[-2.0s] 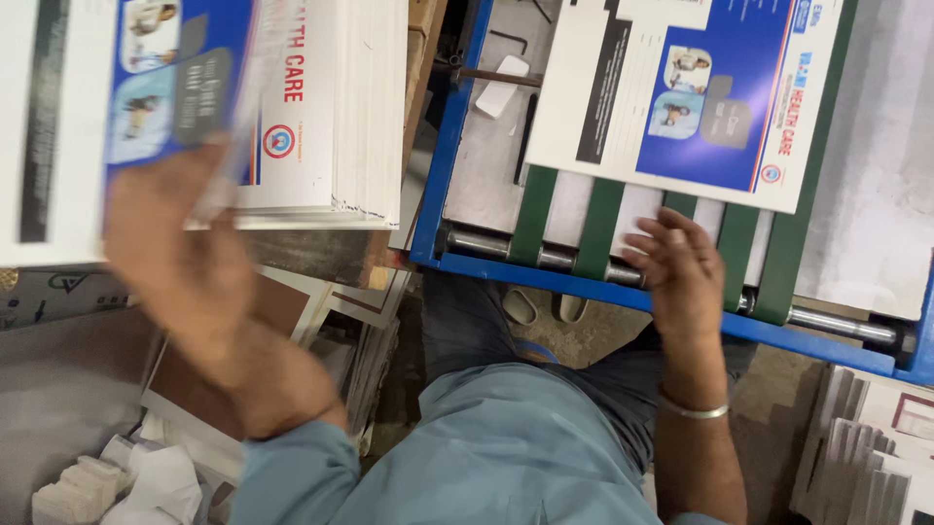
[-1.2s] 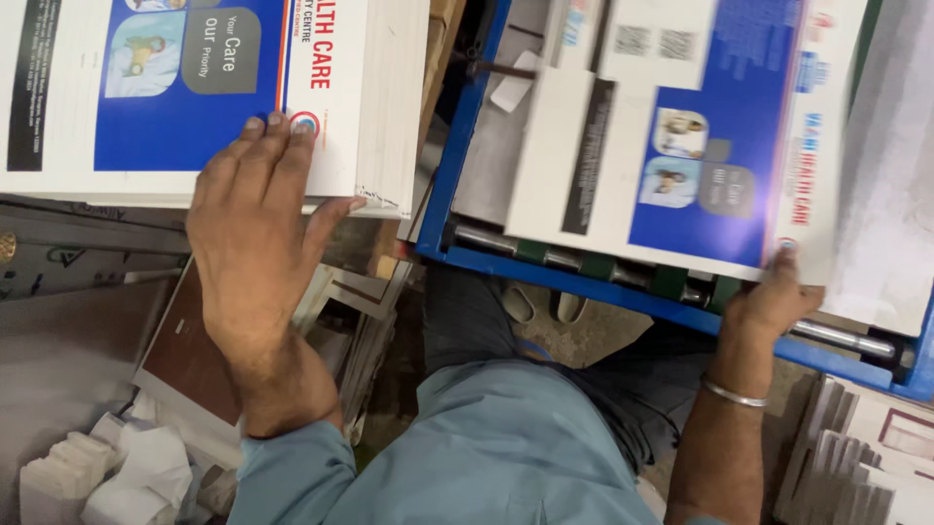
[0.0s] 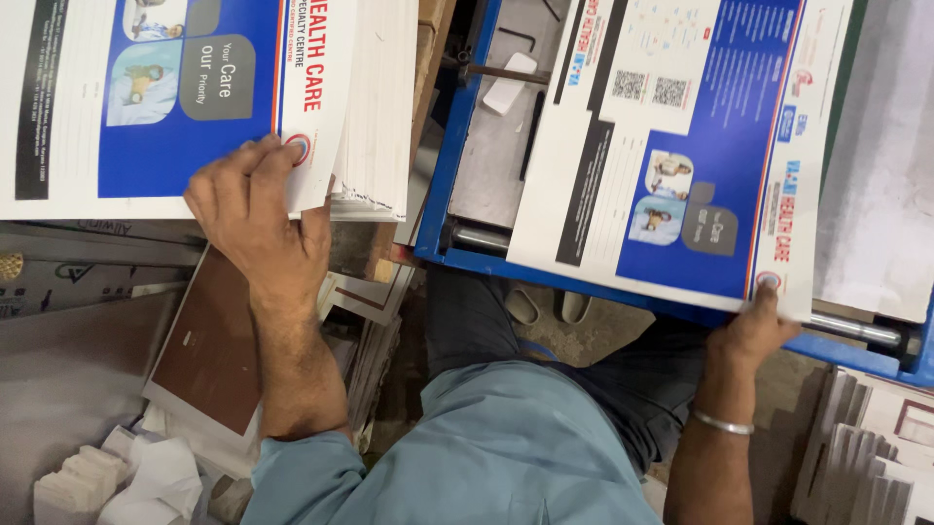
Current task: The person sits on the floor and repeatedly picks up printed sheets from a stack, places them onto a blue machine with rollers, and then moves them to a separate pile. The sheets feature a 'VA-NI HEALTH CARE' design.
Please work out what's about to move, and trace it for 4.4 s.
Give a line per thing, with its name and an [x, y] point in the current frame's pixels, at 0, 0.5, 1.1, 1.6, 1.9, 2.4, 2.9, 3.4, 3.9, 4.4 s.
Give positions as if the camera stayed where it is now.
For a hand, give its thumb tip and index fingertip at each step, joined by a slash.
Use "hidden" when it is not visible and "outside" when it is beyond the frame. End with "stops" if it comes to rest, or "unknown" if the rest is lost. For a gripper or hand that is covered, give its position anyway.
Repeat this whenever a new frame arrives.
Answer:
printed health care sheet: [679, 131] [690, 81] [715, 42] [715, 42] hidden hidden hidden hidden hidden hidden
printed health care sheet: [168, 88] [158, 82] [297, 103] [602, 110] [704, 116] [678, 160] [678, 135] [691, 83] [750, 46] [750, 46]
printed health care sheet: hidden hidden [20, 79] [20, 79] [156, 81] [160, 77] [161, 80] [162, 80] [159, 84] [486, 118]
left hand: [327, 172]/[297, 142] [308, 183]/[276, 143] [449, 241]/[449, 174] [371, 212]/[304, 141] [322, 200]/[291, 150] [297, 175]/[281, 140] [322, 173]/[290, 144] [312, 176]/[281, 149] [295, 187]/[284, 120] [447, 284]/[410, 202]
right hand: [769, 274]/[780, 266] [773, 240]/[764, 233] [583, 267]/[563, 214] [736, 210]/[759, 188] [806, 244]/[817, 227] [760, 307]/[776, 289] [762, 278]/[774, 265] [765, 240]/[751, 232] [650, 233]/[632, 208] [677, 204]/[688, 178]

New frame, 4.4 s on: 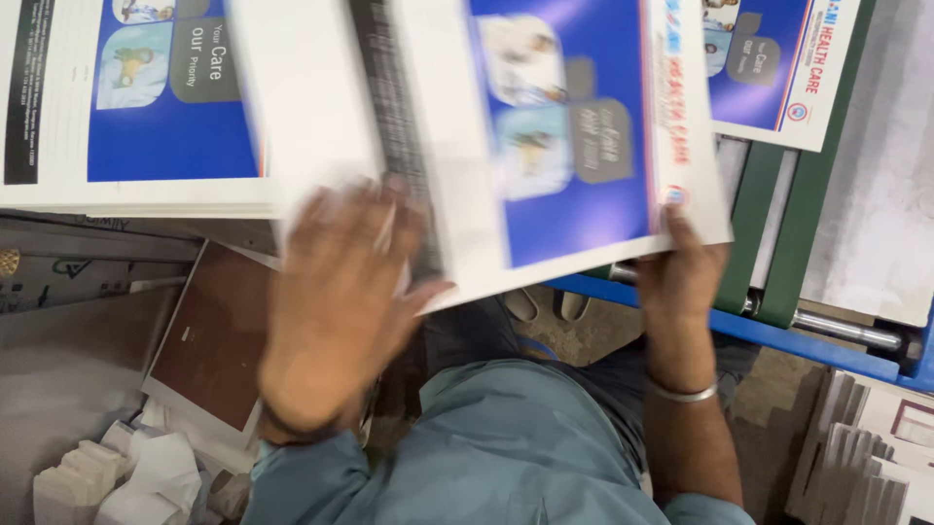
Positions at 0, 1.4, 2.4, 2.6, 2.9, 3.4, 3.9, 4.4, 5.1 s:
printed health care sheet: [489, 124] [674, 143] [699, 60] [699, 60] [699, 60] hidden hidden hidden hidden
printed health care sheet: [131, 80] [167, 84] [122, 68] [301, 102] [439, 125] [697, 124] [674, 152] [675, 136] [697, 68]
printed health care sheet: hidden hidden [275, 75] [275, 75] [275, 75] [170, 91] [168, 86] [172, 84] [164, 88]
left hand: [448, 288]/[412, 206] [306, 182]/[290, 146] [210, 145]/[188, 91] [435, 237]/[441, 166] [496, 336]/[479, 245] [317, 200]/[290, 152] [288, 171]/[282, 147] [289, 169]/[281, 160] [297, 191]/[252, 143]
right hand: [674, 209]/[685, 183] [763, 290]/[778, 273] [694, 236]/[685, 220] [591, 262]/[568, 216] [634, 213]/[632, 185] [804, 249]/[817, 235] [771, 300]/[785, 279] [768, 283]/[779, 267] [744, 246]/[731, 240]

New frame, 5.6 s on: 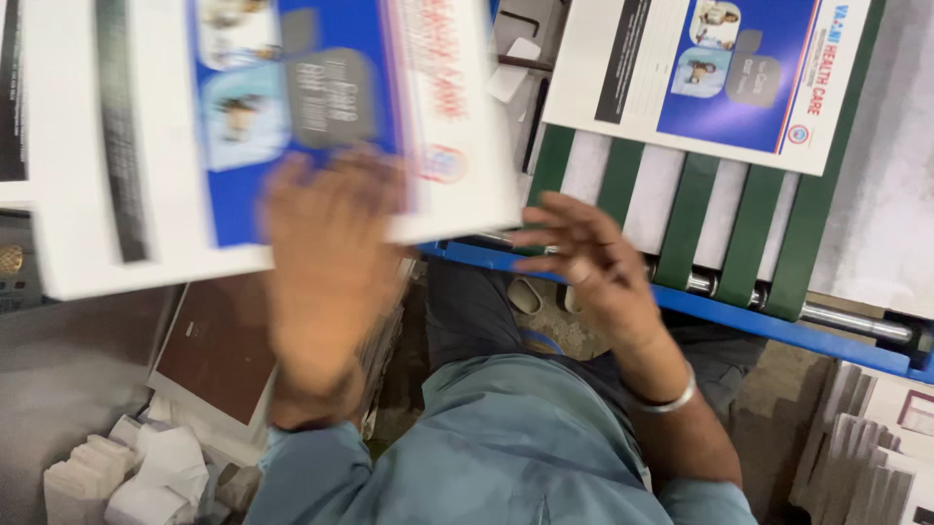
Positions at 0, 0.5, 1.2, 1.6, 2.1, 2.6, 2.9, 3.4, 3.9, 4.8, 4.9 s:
printed health care sheet: [270, 109] [549, 132] [674, 164] [673, 143] [688, 99] [718, 58] [718, 58] [718, 58] hidden hidden hidden
printed health care sheet: [15, 88] [15, 88] [168, 82] [166, 75] [162, 81] [114, 74] [359, 115] [630, 99] [690, 141] [682, 116] [687, 103]
printed health care sheet: hidden hidden hidden hidden hidden [268, 73] [268, 73] [149, 80] [166, 88] [160, 80] [161, 81]
left hand: [390, 246]/[392, 180] [379, 261]/[331, 185] [307, 207]/[279, 152] [300, 202]/[277, 161] [303, 203]/[278, 156] [189, 126]/[177, 102] [511, 279]/[517, 208] [333, 201]/[278, 129] [308, 213]/[290, 150] [346, 197]/[285, 154] [323, 194]/[288, 155]
right hand: [577, 258]/[557, 210] [709, 202]/[724, 175] [761, 314]/[773, 296] [766, 287]/[779, 271] [764, 237]/[760, 225] [691, 227]/[680, 214] [579, 248]/[564, 191] [751, 220]/[771, 206] [776, 288]/[797, 272] [776, 246]/[790, 236] [775, 239]/[787, 227]

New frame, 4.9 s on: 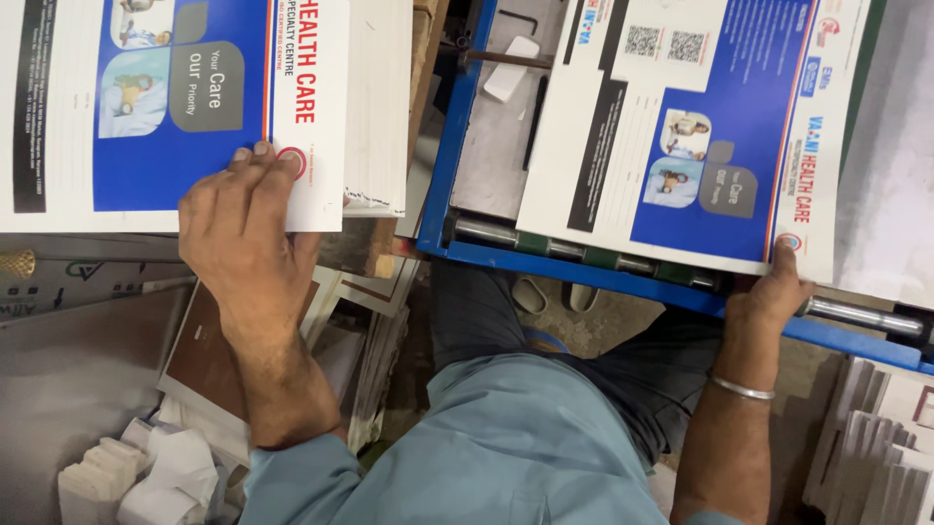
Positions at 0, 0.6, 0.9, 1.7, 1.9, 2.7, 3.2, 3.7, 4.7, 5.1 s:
printed health care sheet: [690, 105] [707, 62] [707, 62] hidden hidden hidden hidden hidden hidden hidden
printed health care sheet: [161, 95] [111, 98] [317, 123] [696, 117] [677, 156] [678, 134] [700, 68] stops
printed health care sheet: hidden [264, 94] [264, 94] [152, 105] [162, 102] [162, 92] [153, 74] [116, 83] [650, 161] [659, 192]
left hand: [323, 202]/[288, 164] [209, 165]/[196, 114] [481, 263]/[482, 204] [296, 205]/[281, 167] [306, 198]/[284, 168] [297, 184]/[279, 163] [292, 190]/[270, 168] [196, 180]/[190, 131] [448, 354]/[449, 319] [416, 325]/[414, 304]
right hand: [783, 240]/[796, 228] [693, 239]/[680, 223] [564, 293]/[538, 235] [797, 259]/[813, 249] [769, 301]/[786, 285] [763, 263]/[776, 248] [743, 264]/[734, 256] [690, 289]/[678, 276] [776, 288]/[789, 271] [764, 331]/[783, 315]

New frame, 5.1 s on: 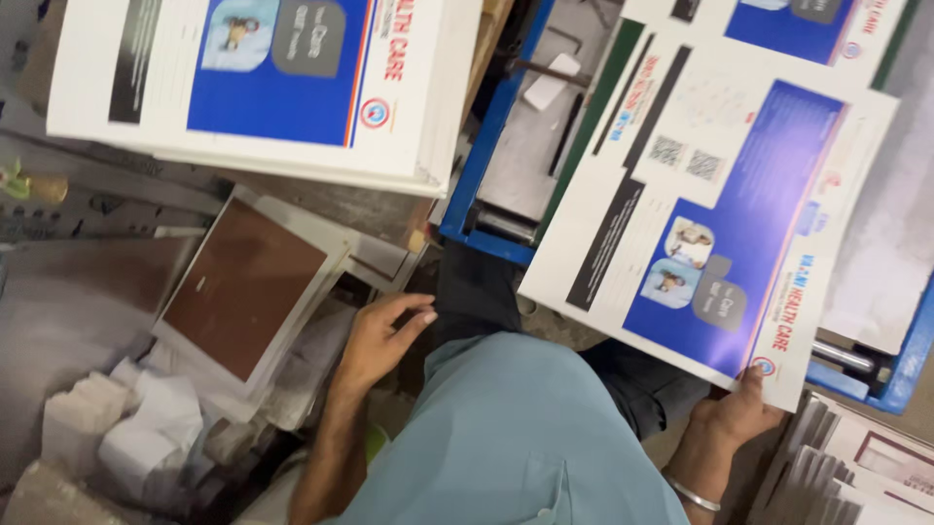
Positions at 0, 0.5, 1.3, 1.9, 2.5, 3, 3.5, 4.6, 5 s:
printed health care sheet: [703, 211] [742, 170] [812, 60] [812, 60] [812, 60] [812, 60] hidden hidden hidden
printed health care sheet: [255, 55] [255, 55] [263, 26] [447, 51] [712, 97] [712, 175] [721, 160] [837, 25] [837, 25]
printed health care sheet: hidden hidden hidden outside [256, 3] [252, 24] [258, 23] [232, 25] [461, 71]
left hand: [436, 310]/[435, 290] [401, 217]/[372, 158] [343, 188]/[337, 135] [510, 239]/[523, 186] [386, 180]/[355, 113] [387, 156]/[364, 122] [397, 179]/[367, 134] [308, 156]/[314, 104] [572, 296]/[583, 232]
right hand: [759, 361]/[778, 349] [759, 308]/[779, 296] [775, 249]/[769, 242] [607, 246]/[588, 206] [790, 239]/[808, 233] [765, 323]/[779, 313] [769, 302]/[781, 292] [709, 256]/[697, 239] [625, 230]/[612, 195]

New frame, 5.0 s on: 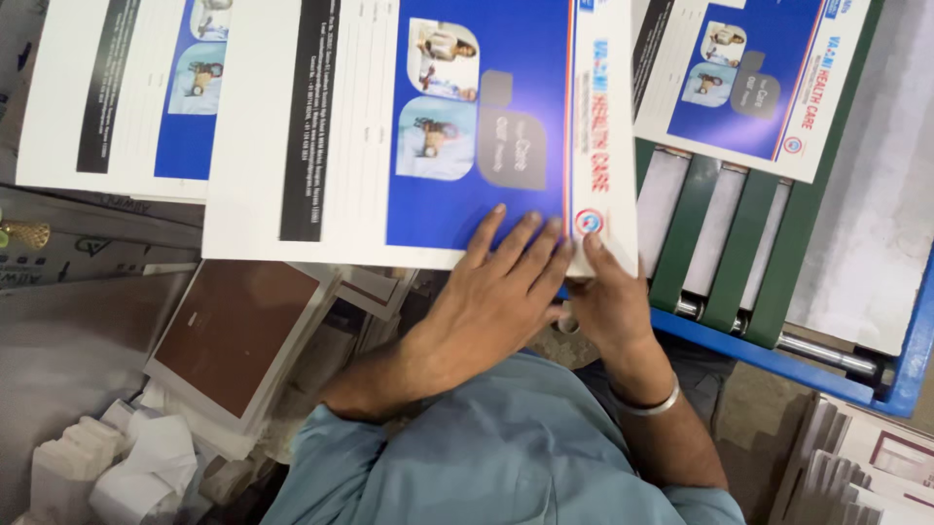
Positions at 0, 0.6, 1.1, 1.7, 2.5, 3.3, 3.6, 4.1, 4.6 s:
printed health care sheet: [423, 102] [713, 132] [669, 193] [684, 136] [742, 38] [742, 38] [742, 38] [742, 38] hidden
printed health care sheet: [131, 76] [206, 78] [218, 81] [219, 86] [203, 84] [696, 131] [723, 153] [664, 200] [682, 139]
printed health care sheet: hidden hidden hidden hidden [355, 115] [196, 79] [223, 85] stops
left hand: [550, 308]/[554, 245] [326, 214]/[317, 156] [336, 209]/[323, 164] [330, 224]/[324, 172] [306, 197]/[293, 146] [352, 213]/[324, 146] [349, 224]/[337, 165] [335, 213]/[320, 167] [341, 203]/[324, 178]
right hand: [598, 240]/[585, 206] [796, 268]/[813, 255] [744, 337]/[754, 321] [754, 263]/[763, 253] [655, 257]/[641, 237] [779, 264]/[795, 245] [784, 293]/[803, 280] [725, 340]/[744, 324] [747, 265]/[758, 256]

